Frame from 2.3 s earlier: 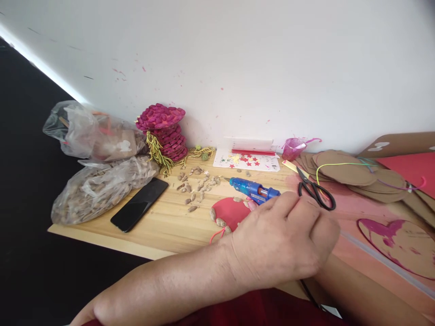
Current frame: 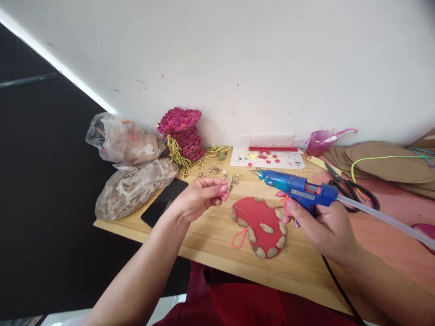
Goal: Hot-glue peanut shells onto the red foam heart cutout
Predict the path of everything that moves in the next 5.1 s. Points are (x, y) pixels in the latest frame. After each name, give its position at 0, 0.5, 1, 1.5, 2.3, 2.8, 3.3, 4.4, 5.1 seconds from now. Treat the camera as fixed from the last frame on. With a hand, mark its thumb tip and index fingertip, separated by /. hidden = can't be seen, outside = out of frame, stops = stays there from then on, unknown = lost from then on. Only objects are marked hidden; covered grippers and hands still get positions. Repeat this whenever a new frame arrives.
blue hot glue gun: (299, 188) (301, 188) (304, 186) (292, 193) (293, 192) (293, 191) (294, 190) (291, 189) (288, 196)
tan peanut shell: (229, 187) (220, 158) (228, 164) (243, 176) (244, 179) (244, 179) (244, 180) (244, 181) (242, 177)
left hand: (227, 188)/(226, 187) (221, 160)/(219, 160) (227, 165)/(221, 172) (241, 176)/(234, 183) (242, 179)/(239, 183) (242, 179)/(240, 183) (243, 181)/(240, 184) (242, 181)/(240, 183) (240, 177)/(235, 180)
right hand: (285, 200)/(284, 207) (284, 197)/(282, 202) (288, 196)/(286, 205) (280, 203)/(278, 207) (281, 200)/(282, 214) (282, 200)/(283, 213) (282, 200)/(283, 211) (280, 199)/(280, 209) (278, 208)/(278, 214)

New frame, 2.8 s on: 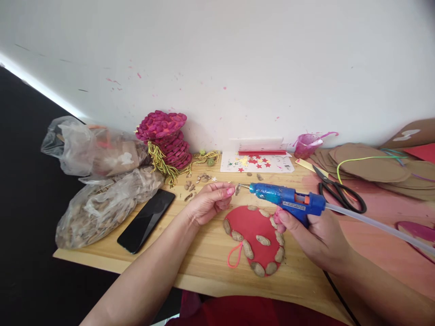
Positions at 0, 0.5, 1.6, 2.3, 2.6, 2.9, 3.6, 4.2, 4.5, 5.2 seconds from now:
blue hot glue gun: (290, 200) (290, 199) (287, 199) (284, 206) (284, 205) (283, 206) (284, 205) (285, 205) (285, 205) (283, 190)
tan peanut shell: (237, 189) (237, 190) (237, 191) (234, 186) (235, 186) (235, 187) (235, 186) (234, 186) (235, 186) (239, 207)
left hand: (235, 190)/(232, 193) (235, 191)/(232, 194) (235, 191)/(233, 193) (232, 187)/(227, 190) (233, 189)/(230, 189) (233, 188)/(230, 189) (232, 188)/(230, 188) (232, 188)/(229, 189) (232, 188)/(230, 189) (237, 207)/(239, 206)
right hand: (279, 212)/(281, 226) (279, 211)/(280, 223) (277, 211)/(277, 221) (275, 220)/(275, 226) (274, 220)/(276, 226) (274, 221)/(273, 225) (275, 221)/(278, 228) (275, 220)/(273, 222) (275, 219)/(273, 221) (274, 198)/(274, 209)

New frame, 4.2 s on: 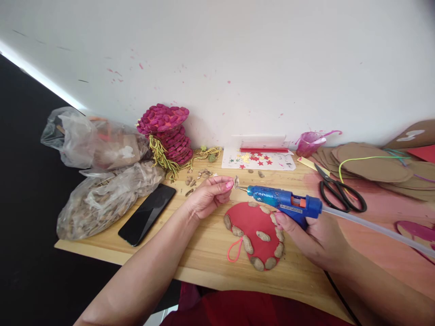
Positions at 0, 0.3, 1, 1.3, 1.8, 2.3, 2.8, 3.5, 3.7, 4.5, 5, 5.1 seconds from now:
blue hot glue gun: (287, 202) (287, 202) (285, 187) (284, 187) (283, 188) (282, 188) (283, 188) (282, 189) (282, 189) (285, 184) stops
red foam heart cutout: (256, 233) (256, 233) (256, 233) (256, 233) (256, 233) (256, 233) (256, 233) (256, 233) (256, 233) (256, 233) (255, 227) (253, 224)
tan peanut shell: (228, 222) (228, 222) (228, 222) (228, 222) (228, 222) (228, 222) (228, 222) (228, 222) (228, 222) (228, 222) (228, 214) (230, 207)
tan peanut shell: (237, 182) (237, 182) (241, 203) (245, 204) (244, 204) (243, 203) (242, 203) (242, 203) (242, 203) (242, 203) (245, 199) (247, 197)
left hand: (235, 184)/(231, 185) (235, 184)/(232, 185) (238, 202)/(241, 202) (237, 205)/(242, 206) (238, 203)/(241, 207) (238, 203)/(241, 207) (233, 202)/(241, 199) (240, 203)/(244, 207) (240, 203)/(243, 208) (210, 190)/(211, 193) (231, 232)/(230, 222) (226, 221)/(229, 214)
right hand: (277, 216)/(275, 218) (277, 215)/(274, 217) (276, 195)/(275, 206) (274, 196)/(273, 206) (272, 197)/(270, 208) (272, 198)/(269, 208) (272, 196)/(270, 208) (273, 198)/(269, 207) (272, 198)/(269, 207) (276, 190)/(274, 201) (279, 190)/(274, 199) (280, 189)/(274, 199)

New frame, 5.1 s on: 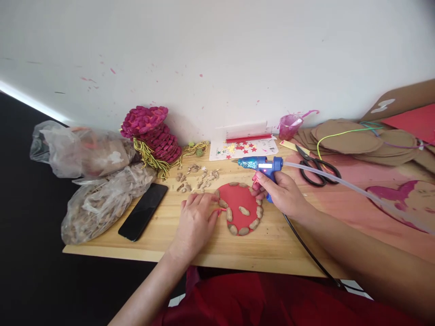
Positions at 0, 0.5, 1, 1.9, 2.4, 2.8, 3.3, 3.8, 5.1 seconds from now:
left hand: (215, 208)/(217, 201) (223, 195)/(237, 190) (236, 197)/(240, 190) (239, 198)/(240, 191) (239, 198)/(240, 193) (236, 197)/(240, 190) (234, 195)/(238, 193) (229, 187)/(232, 186) (215, 219)/(215, 221)

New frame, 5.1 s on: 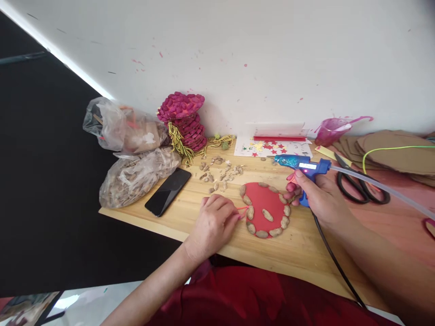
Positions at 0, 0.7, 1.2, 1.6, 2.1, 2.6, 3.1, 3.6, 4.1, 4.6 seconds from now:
left hand: (238, 213)/(236, 215) (242, 192)/(245, 195) (245, 192)/(246, 197) (243, 184)/(246, 187) (228, 175)/(226, 176) (201, 183)/(202, 188) (214, 183)/(215, 185) (212, 184)/(215, 184) (213, 181)/(215, 182) (223, 185)/(226, 187)

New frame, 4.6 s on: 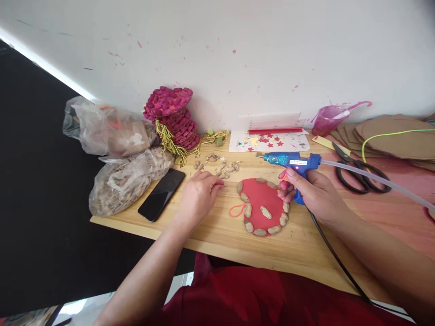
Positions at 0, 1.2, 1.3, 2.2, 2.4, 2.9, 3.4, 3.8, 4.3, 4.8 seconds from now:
left hand: (219, 184)/(221, 186) (242, 171)/(240, 177) (239, 169)/(237, 175) (220, 194)/(220, 197) (218, 182)/(219, 185) (223, 186)/(227, 187) (227, 181)/(224, 183) (207, 180)/(212, 182) (219, 185)/(223, 185) (224, 185)/(227, 186)

